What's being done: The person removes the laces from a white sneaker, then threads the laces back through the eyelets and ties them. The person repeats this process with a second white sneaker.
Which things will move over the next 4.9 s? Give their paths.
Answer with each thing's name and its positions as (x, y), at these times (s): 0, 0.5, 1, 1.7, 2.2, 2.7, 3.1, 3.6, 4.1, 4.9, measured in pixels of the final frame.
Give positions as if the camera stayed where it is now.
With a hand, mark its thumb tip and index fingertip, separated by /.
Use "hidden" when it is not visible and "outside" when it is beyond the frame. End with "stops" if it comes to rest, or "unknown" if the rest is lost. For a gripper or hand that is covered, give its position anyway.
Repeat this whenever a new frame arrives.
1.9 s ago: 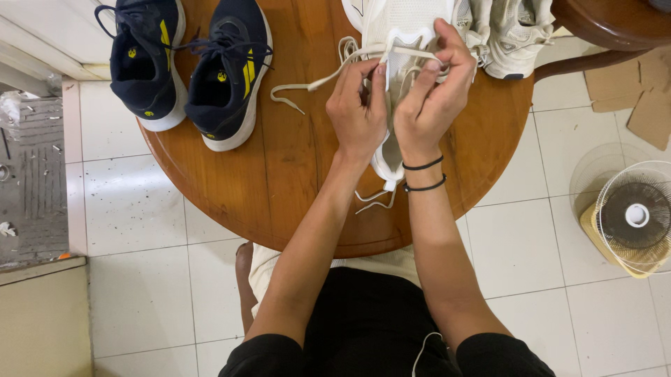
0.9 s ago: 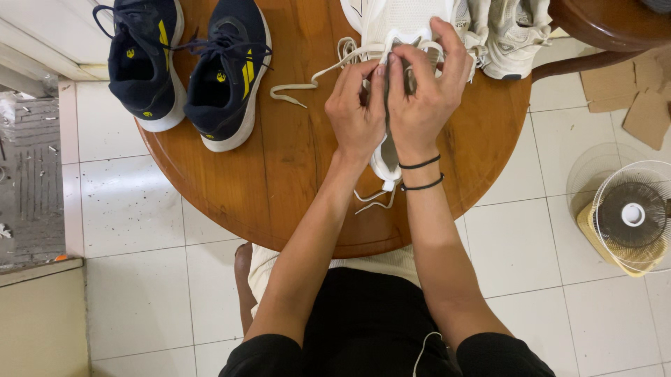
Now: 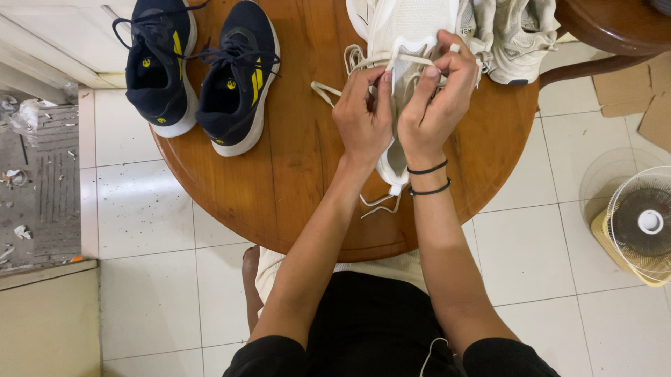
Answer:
white shoelace: (425, 61) (407, 59) (418, 58) (407, 57) (427, 66) (419, 66) (410, 58) (427, 61) (430, 63) (419, 60)
right hand: (434, 64)/(435, 62) (403, 66)/(404, 59) (426, 66)/(430, 63) (404, 68)/(405, 63) (424, 66)/(428, 68) (416, 74)/(427, 57) (406, 67)/(410, 61) (429, 65)/(433, 62) (436, 68)/(438, 62) (421, 68)/(425, 61)

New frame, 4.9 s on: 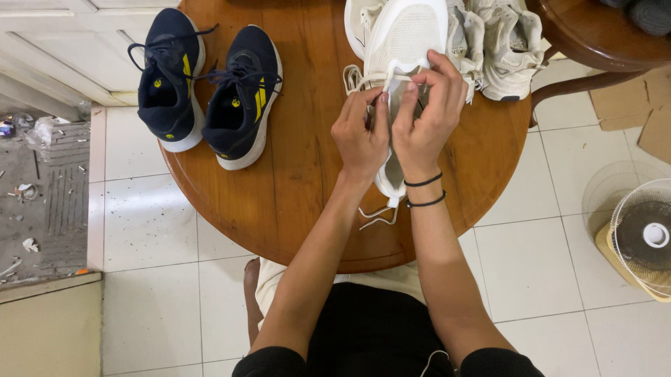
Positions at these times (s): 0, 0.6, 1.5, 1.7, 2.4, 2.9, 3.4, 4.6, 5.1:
white shoelace: (411, 80) (402, 80) (402, 81) (411, 81) (396, 75) (401, 77) (411, 77) stops
right hand: (414, 87)/(417, 80) (399, 87)/(407, 77) (402, 86)/(407, 84) (413, 85)/(417, 83) (394, 87)/(394, 77) (404, 83)/(407, 81) (419, 83)/(421, 78) (410, 84)/(414, 81) (412, 84)/(418, 76)

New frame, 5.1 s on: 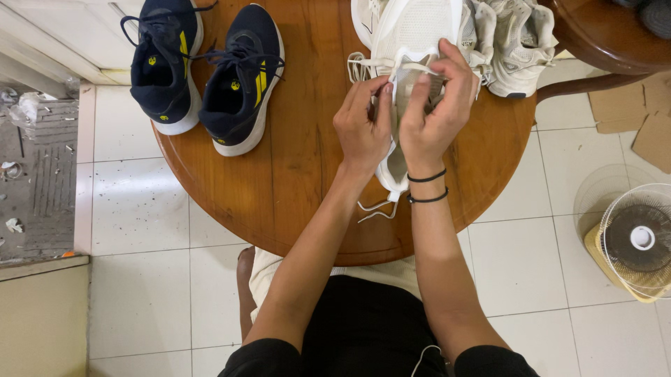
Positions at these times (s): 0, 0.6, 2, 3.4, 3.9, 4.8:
white sneaker with green heel stripe: (409, 83) (408, 83) (407, 84) (408, 86) (408, 84) (395, 89)
white shoelace: (424, 68) (405, 69) (409, 73) (443, 79) (457, 80) (469, 112)
left hand: (388, 86)/(386, 79) (388, 86)/(386, 79) (386, 87)/(387, 78) (386, 89)/(385, 82) (394, 88)/(386, 85) (383, 119)/(368, 131)
right hand: (425, 76)/(431, 68) (400, 77)/(405, 71) (396, 76)/(404, 62) (438, 77)/(436, 74) (456, 77)/(451, 70) (471, 109)/(460, 106)

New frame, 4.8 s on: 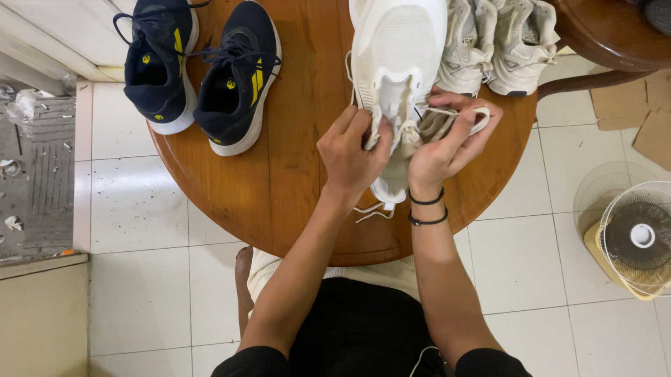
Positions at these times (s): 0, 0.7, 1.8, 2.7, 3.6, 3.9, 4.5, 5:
white sneaker with green heel stripe: (396, 88) (382, 96) (312, 64) stops
white shoelace: (472, 113) (448, 95) (373, 92) (362, 107) (299, 174) (331, 156) (421, 113) (436, 83)
left hand: (383, 119)/(368, 131) (369, 117)/(354, 136) (293, 28)/(280, 50) (343, 151)/(344, 121) (168, 131)/(197, 127) (105, 120)/(122, 125) (16, 146)/(51, 162) (299, 171)/(271, 123)
right hand: (474, 110)/(462, 106) (442, 86)/(438, 92) (370, 84)/(366, 90) (356, 107)/(354, 111) (354, 164)/(355, 166) (391, 162)/(387, 165) (539, 79)/(527, 116) (461, 76)/(443, 103)

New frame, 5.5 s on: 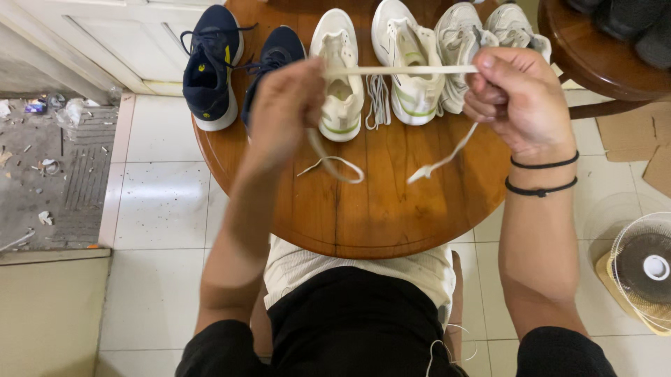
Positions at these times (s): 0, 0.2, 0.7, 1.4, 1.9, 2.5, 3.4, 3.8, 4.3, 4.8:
white shoelace: (404, 70) (375, 44) (381, 4) (366, 30) (320, 119) outside outside outside outside outside
left hand: (311, 66)/(319, 88) (211, 34)/(212, 83) outside/(128, 26) outside outside outside outside outside outside outside
right hand: (486, 57)/(486, 89) (535, 29)/(532, 69) (650, 14)/(626, 47) (599, 108)/(591, 136) (443, 121)/(442, 98) (479, 55)/(481, 92) outside outside outside outside

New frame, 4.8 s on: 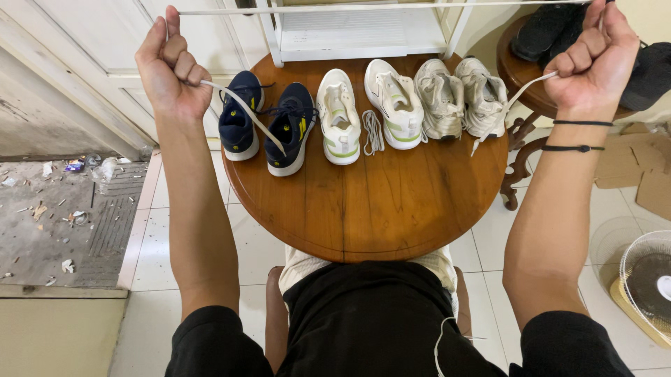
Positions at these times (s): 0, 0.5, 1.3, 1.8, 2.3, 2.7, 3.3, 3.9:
white shoelace: (386, 6) (384, 20) (373, 53) (367, 95) (367, 93) (364, 95) stops
left hand: (157, 21)/(171, 14) (163, 33)/(179, 29) (236, 80)/(244, 60) (302, 127)/(289, 115) (305, 181)/(295, 180) (298, 187)/(298, 181) (338, 184)/(340, 174) (358, 153)/(358, 143)
right hand: (615, 7)/(600, 18) (603, 18)/(591, 32) (506, 66)/(506, 56) (440, 113)/(435, 117) (440, 156)/(432, 149) (418, 161)/(426, 160) (392, 154)/(390, 142) (366, 153)/(364, 150)

